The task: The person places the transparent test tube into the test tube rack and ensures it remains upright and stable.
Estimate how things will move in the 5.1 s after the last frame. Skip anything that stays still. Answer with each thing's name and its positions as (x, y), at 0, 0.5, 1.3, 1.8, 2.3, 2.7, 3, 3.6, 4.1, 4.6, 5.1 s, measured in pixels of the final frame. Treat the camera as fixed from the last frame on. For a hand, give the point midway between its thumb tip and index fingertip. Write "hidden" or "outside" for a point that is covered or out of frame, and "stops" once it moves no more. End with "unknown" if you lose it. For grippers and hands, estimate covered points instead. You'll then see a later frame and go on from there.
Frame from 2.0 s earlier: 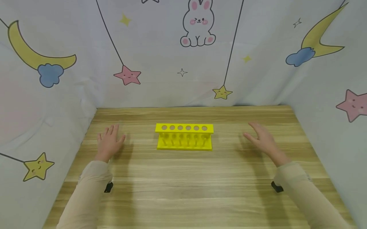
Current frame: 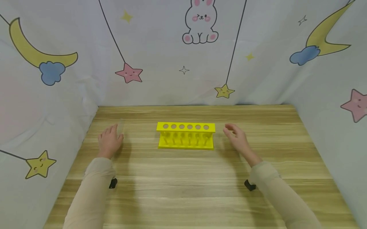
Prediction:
right hand: (220, 127) (215, 126) (209, 125) (207, 125) stops

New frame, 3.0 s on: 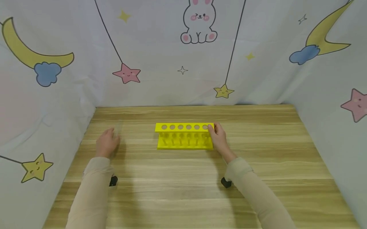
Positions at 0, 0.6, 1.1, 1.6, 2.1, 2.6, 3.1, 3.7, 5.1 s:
transparent test tube: (118, 134) (118, 134) (117, 134) (118, 134) (118, 134) (119, 134) (119, 133) (116, 129) (112, 120)
left hand: (114, 131) (114, 132) (114, 134) (115, 134) (117, 135) (117, 136) (117, 135) (114, 130) (112, 118)

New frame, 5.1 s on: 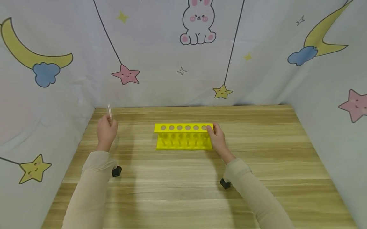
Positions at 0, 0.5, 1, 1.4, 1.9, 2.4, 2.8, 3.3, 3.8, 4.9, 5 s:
transparent test tube: (111, 120) (110, 119) (110, 118) (111, 118) (113, 117) (116, 115) (119, 113) (121, 111) (127, 109) (137, 108) (139, 108)
left hand: (111, 118) (110, 117) (111, 117) (112, 118) (114, 115) (117, 112) (119, 110) (122, 108) (128, 106) (140, 106) (141, 106)

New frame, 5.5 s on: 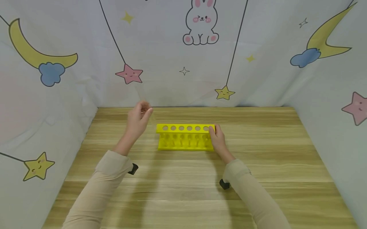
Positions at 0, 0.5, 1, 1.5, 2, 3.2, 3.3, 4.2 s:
transparent test tube: (147, 107) (152, 107) (156, 107) (157, 107) (157, 107) (159, 109) (159, 109) (160, 112)
left hand: (149, 107) (154, 108) (158, 109) (159, 108) (159, 108) (160, 111) (160, 111) (162, 113)

